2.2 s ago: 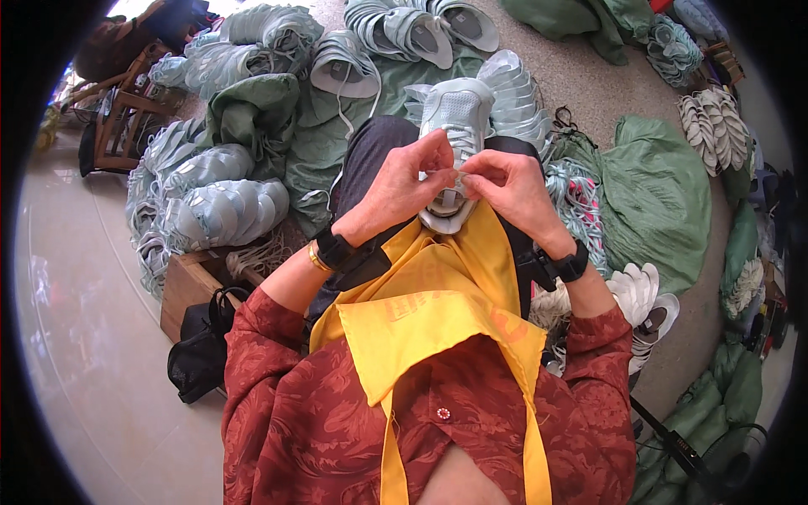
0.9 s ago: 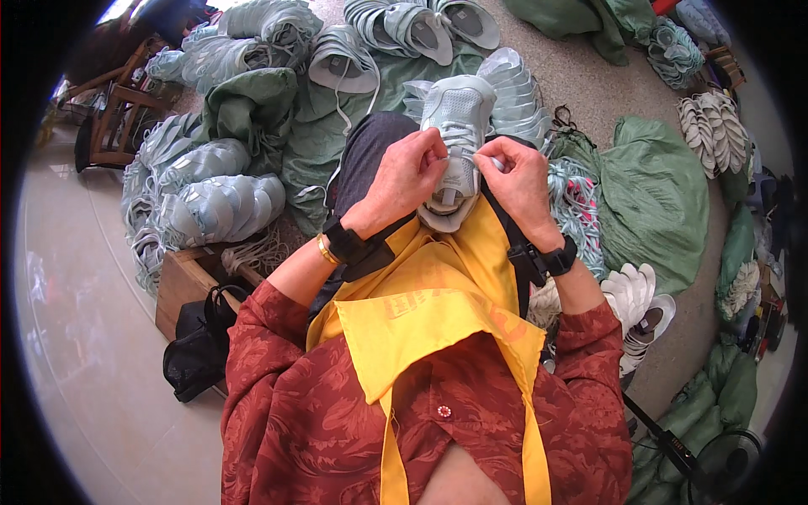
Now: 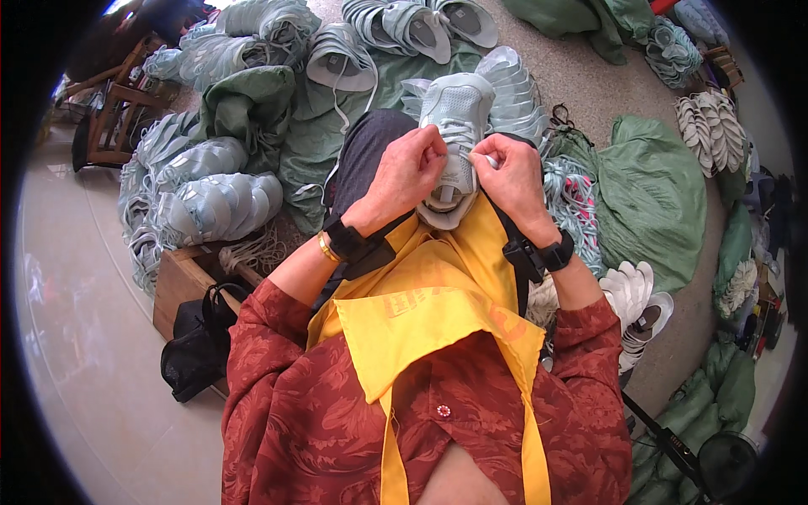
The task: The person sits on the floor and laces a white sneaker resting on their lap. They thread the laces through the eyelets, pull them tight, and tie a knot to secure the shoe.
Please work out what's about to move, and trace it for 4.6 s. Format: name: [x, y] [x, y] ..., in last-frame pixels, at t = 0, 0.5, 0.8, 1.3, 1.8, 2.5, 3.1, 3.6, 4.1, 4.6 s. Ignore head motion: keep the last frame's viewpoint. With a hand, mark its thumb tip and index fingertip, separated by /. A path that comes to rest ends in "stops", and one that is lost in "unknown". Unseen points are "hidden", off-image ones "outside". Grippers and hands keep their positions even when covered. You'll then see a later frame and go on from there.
left hand: [440, 161]/[437, 153] [439, 151]/[437, 144] [443, 150]/[440, 143] [441, 147]/[437, 144] [286, 138]/[285, 136] [325, 146]/[318, 133] [406, 156]/[405, 151] [299, 165]/[295, 161] [228, 160]/[222, 157] [193, 169]/[186, 168]
right hand: [474, 154]/[479, 153] [463, 150]/[463, 154] [462, 149]/[462, 153] [463, 152]/[472, 148] [501, 153]/[502, 152] [492, 169]/[490, 163] [516, 155]/[518, 154] [592, 184]/[591, 179] [626, 206]/[625, 200] [635, 211]/[634, 203]

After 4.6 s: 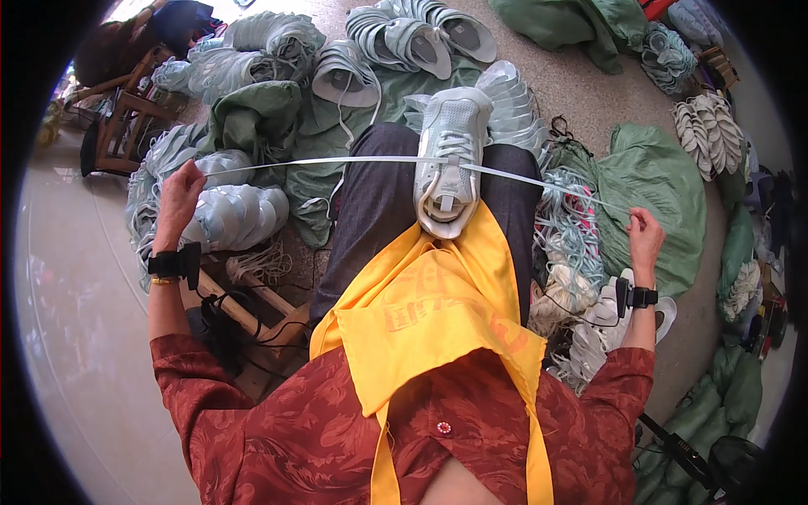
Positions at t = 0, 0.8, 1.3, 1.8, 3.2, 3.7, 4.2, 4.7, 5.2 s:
left hand: [202, 178]/[196, 177] [232, 89]/[229, 89] [392, 196]/[383, 197] [413, 166]/[411, 168] [427, 164]/[424, 162] [423, 165]/[415, 162] [435, 177]/[422, 161] [428, 182]/[426, 167] [425, 175]/[421, 163]
right hand: [634, 216]/[633, 208] [592, 189]/[596, 198] [499, 190]/[492, 187] [490, 168]/[487, 165] [480, 173]/[483, 169] [484, 171]/[483, 168] [482, 181]/[495, 172] [486, 180]/[485, 163] [481, 184]/[477, 172]

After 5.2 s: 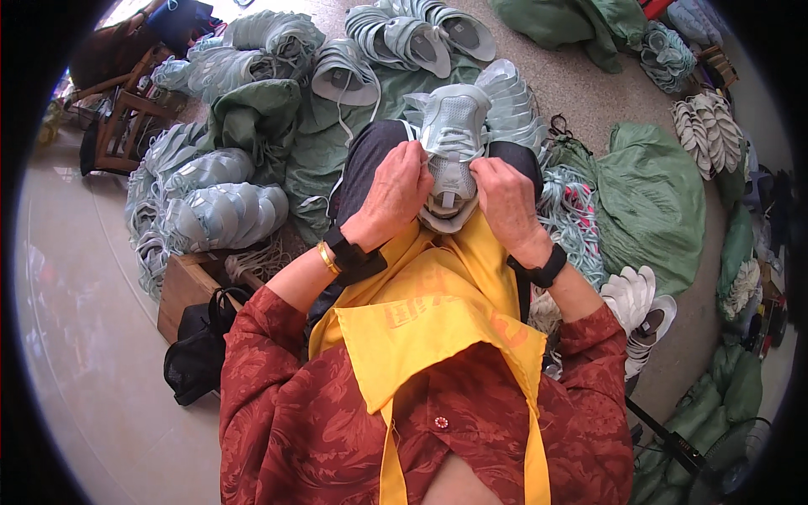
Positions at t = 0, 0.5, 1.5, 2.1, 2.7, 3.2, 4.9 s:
pale flat shoelace: [453, 148] [451, 146] [459, 160] [473, 163] [450, 168] stops
left hand: [424, 172]/[421, 160] [423, 167]/[420, 158] [426, 171]/[416, 166] [459, 181]/[456, 179] [356, 179]/[339, 194] [415, 161]/[414, 142] [418, 160]/[402, 157]
right hand: [480, 181]/[477, 169] [446, 186]/[449, 179] [549, 178]/[551, 184] [524, 154]/[520, 165] [562, 226]/[568, 234] [474, 167]/[484, 162] [518, 195]/[522, 200]

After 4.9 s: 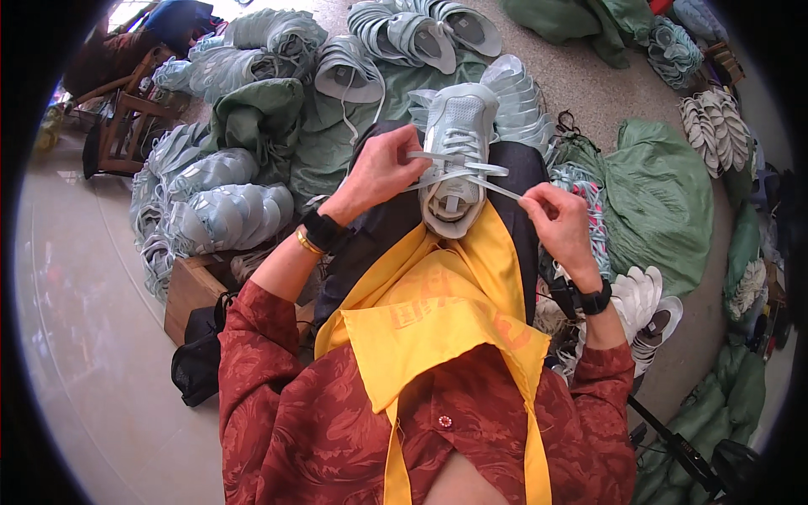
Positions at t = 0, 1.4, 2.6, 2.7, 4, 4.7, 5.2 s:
left hand: [423, 162]/[407, 159] [400, 176]/[394, 173] [300, 195]/[295, 191] [297, 194]/[292, 191] [420, 187]/[412, 187] stops
right hand: [525, 197]/[529, 202] [514, 199]/[518, 193] [593, 229]/[587, 220] [593, 230]/[587, 221] [497, 182]/[498, 179] stops

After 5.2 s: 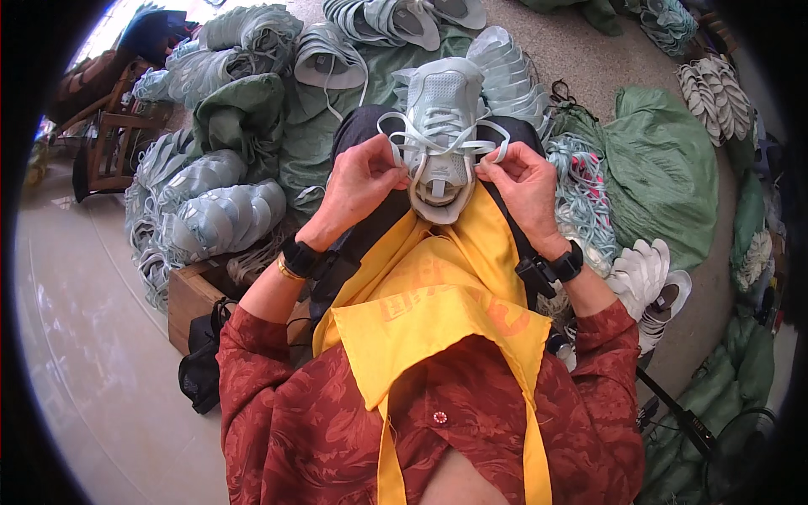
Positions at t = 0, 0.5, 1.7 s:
left hand: [401, 170]/[392, 170] [402, 169]/[394, 168] [415, 157]/[414, 152]

